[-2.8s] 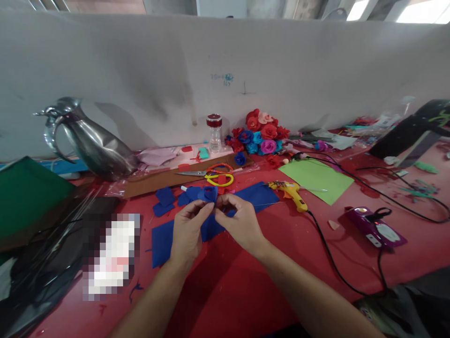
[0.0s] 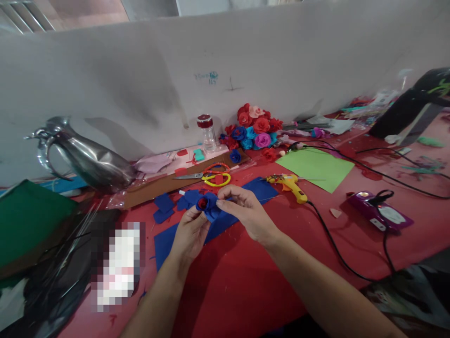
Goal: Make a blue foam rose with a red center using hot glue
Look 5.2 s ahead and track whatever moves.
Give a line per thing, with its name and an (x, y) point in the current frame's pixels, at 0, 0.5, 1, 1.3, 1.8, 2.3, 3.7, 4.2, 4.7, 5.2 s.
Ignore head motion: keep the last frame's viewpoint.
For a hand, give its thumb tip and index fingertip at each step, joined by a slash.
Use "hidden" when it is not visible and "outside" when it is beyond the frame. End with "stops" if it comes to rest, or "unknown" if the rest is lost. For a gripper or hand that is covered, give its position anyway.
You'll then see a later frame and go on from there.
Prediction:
blue foam rose with red center: (207, 204) (210, 205) (204, 200) (202, 200) (206, 201) (207, 203) (208, 199) (204, 200) (196, 198) (189, 199)
left hand: (212, 210)/(210, 207) (211, 210)/(210, 206) (207, 207)/(204, 202) (204, 207)/(203, 202) (208, 209)/(204, 203) (210, 210)/(207, 205) (211, 209)/(207, 205) (209, 208)/(205, 202) (205, 206)/(202, 208) (191, 202)/(189, 201)
right hand: (216, 202)/(220, 204) (217, 200)/(222, 211) (213, 200)/(217, 208) (209, 211)/(217, 209) (207, 212)/(212, 213) (214, 201)/(218, 208) (209, 205)/(215, 211) (207, 212)/(214, 215) (215, 208)/(215, 211) (221, 184)/(216, 178)

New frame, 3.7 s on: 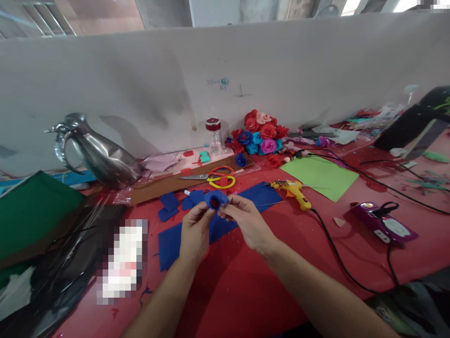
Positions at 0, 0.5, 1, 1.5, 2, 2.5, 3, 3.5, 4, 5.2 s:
blue foam rose with red center: (215, 200) (212, 201) (203, 198) (197, 199) (169, 192) (168, 191) (176, 192) (194, 196) (198, 198) (201, 199)
scissors with yellow and red handles: (212, 177) (212, 177) (212, 177) (209, 179) (209, 181) (208, 177) (229, 183) (230, 249) (226, 252) (226, 249)
left hand: (218, 209)/(214, 206) (216, 208)/(212, 203) (212, 206)/(208, 208) (198, 202)/(196, 200) (174, 197)/(173, 198) (173, 196)/(171, 200) (179, 199)/(177, 198) (196, 205)/(193, 202) (198, 208)/(193, 206) (201, 209)/(196, 206)
right hand: (217, 205)/(222, 211) (214, 212)/(221, 216) (223, 209)/(222, 211) (226, 186)/(222, 180) (221, 191)/(212, 178) (220, 176)/(207, 166) (219, 199)/(222, 189) (227, 256)/(221, 242) (220, 261)/(217, 242) (221, 253)/(216, 241)

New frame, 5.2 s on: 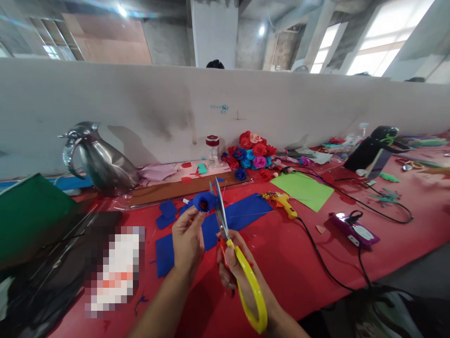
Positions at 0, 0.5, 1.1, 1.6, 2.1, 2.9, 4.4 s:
scissors with yellow and red handles: (229, 244) (233, 246) (240, 247) (249, 248) (257, 251) (275, 253) (211, 193)
right hand: (225, 248)/(218, 242) (229, 249)/(222, 243) (237, 250)/(229, 241) (246, 251)/(239, 247) (257, 251)/(246, 247) (267, 263)/(262, 249) (221, 213)/(214, 214)

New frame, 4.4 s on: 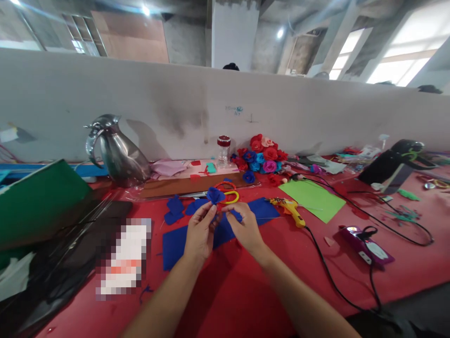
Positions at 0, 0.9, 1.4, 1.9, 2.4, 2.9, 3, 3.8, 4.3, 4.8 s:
blue foam rose with red center: (214, 195) (226, 202) (226, 199) (222, 206) (220, 208) (213, 202) (213, 200) (216, 216) (224, 212) (227, 210)
left hand: (218, 207)/(212, 205) (230, 213)/(225, 209) (229, 216)/(224, 209) (228, 214)/(221, 217) (229, 219)/(221, 219) (223, 211)/(219, 209) (222, 209)/(219, 210) (223, 219)/(222, 220) (228, 222)/(227, 220) (230, 220)/(230, 217)
right hand: (229, 214)/(222, 214) (228, 212)/(229, 214) (229, 211)/(229, 213) (224, 217)/(226, 219) (225, 220)/(229, 221) (229, 210)/(235, 221) (237, 203)/(244, 222) (240, 223)/(236, 230) (239, 209)/(238, 216) (244, 205)/(242, 210)

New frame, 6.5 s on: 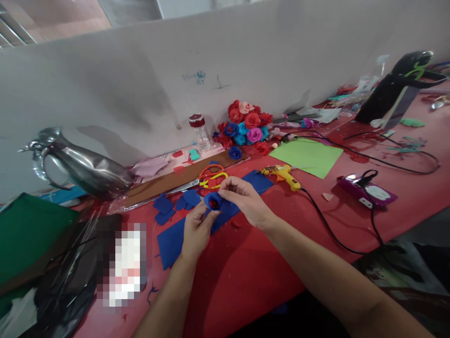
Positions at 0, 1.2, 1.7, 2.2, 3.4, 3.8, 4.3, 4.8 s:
blue foam rose with red center: (214, 202) (205, 196) (207, 197) (209, 199) (200, 199) (189, 195) (164, 195) (177, 200)
left hand: (220, 210)/(222, 207) (211, 204)/(213, 205) (207, 206)/(212, 209) (206, 208)/(212, 209) (213, 204)/(211, 202) (203, 201)/(199, 203) (179, 197)/(177, 204) (192, 202)/(187, 209)
right hand: (217, 191)/(222, 192) (215, 205)/(217, 207) (212, 206)/(213, 206) (216, 208)/(211, 214) (214, 196)/(215, 201) (214, 197)/(215, 202) (231, 192)/(225, 192) (222, 194)/(222, 196)

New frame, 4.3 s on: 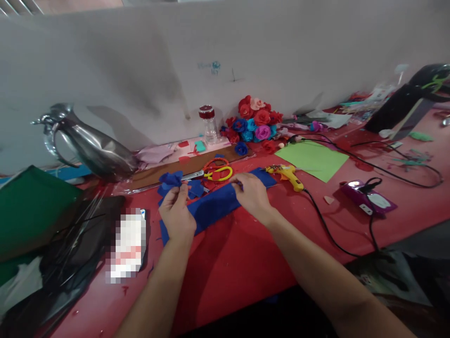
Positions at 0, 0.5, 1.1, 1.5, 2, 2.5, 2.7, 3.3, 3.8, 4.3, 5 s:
blue foam rose with red center: (171, 181) (183, 187) (163, 187) (151, 187) (153, 189) (156, 190) (155, 191) (196, 177) (197, 178) stops
blue foam petal: hidden hidden (193, 190) (192, 186) (198, 181) (183, 188) (186, 185) (203, 190) (202, 189) (205, 186) (201, 192)
left hand: (185, 184)/(182, 192) (197, 191)/(191, 197) (177, 189)/(173, 196) (165, 189)/(163, 202) (166, 189)/(167, 200) (169, 189)/(170, 199) (178, 189)/(175, 195) (208, 196)/(202, 195) (205, 196)/(198, 196) (210, 199)/(206, 192) (210, 198)/(205, 201)
right hand: (235, 186)/(229, 185) (226, 187)/(226, 189) (211, 198)/(208, 193) (204, 186)/(204, 185) (213, 182)/(209, 176) (193, 184)/(193, 183) (199, 184)/(200, 185) (216, 189)/(213, 188) (214, 194)/(214, 195) (218, 191)/(216, 192) (215, 200)/(212, 196)

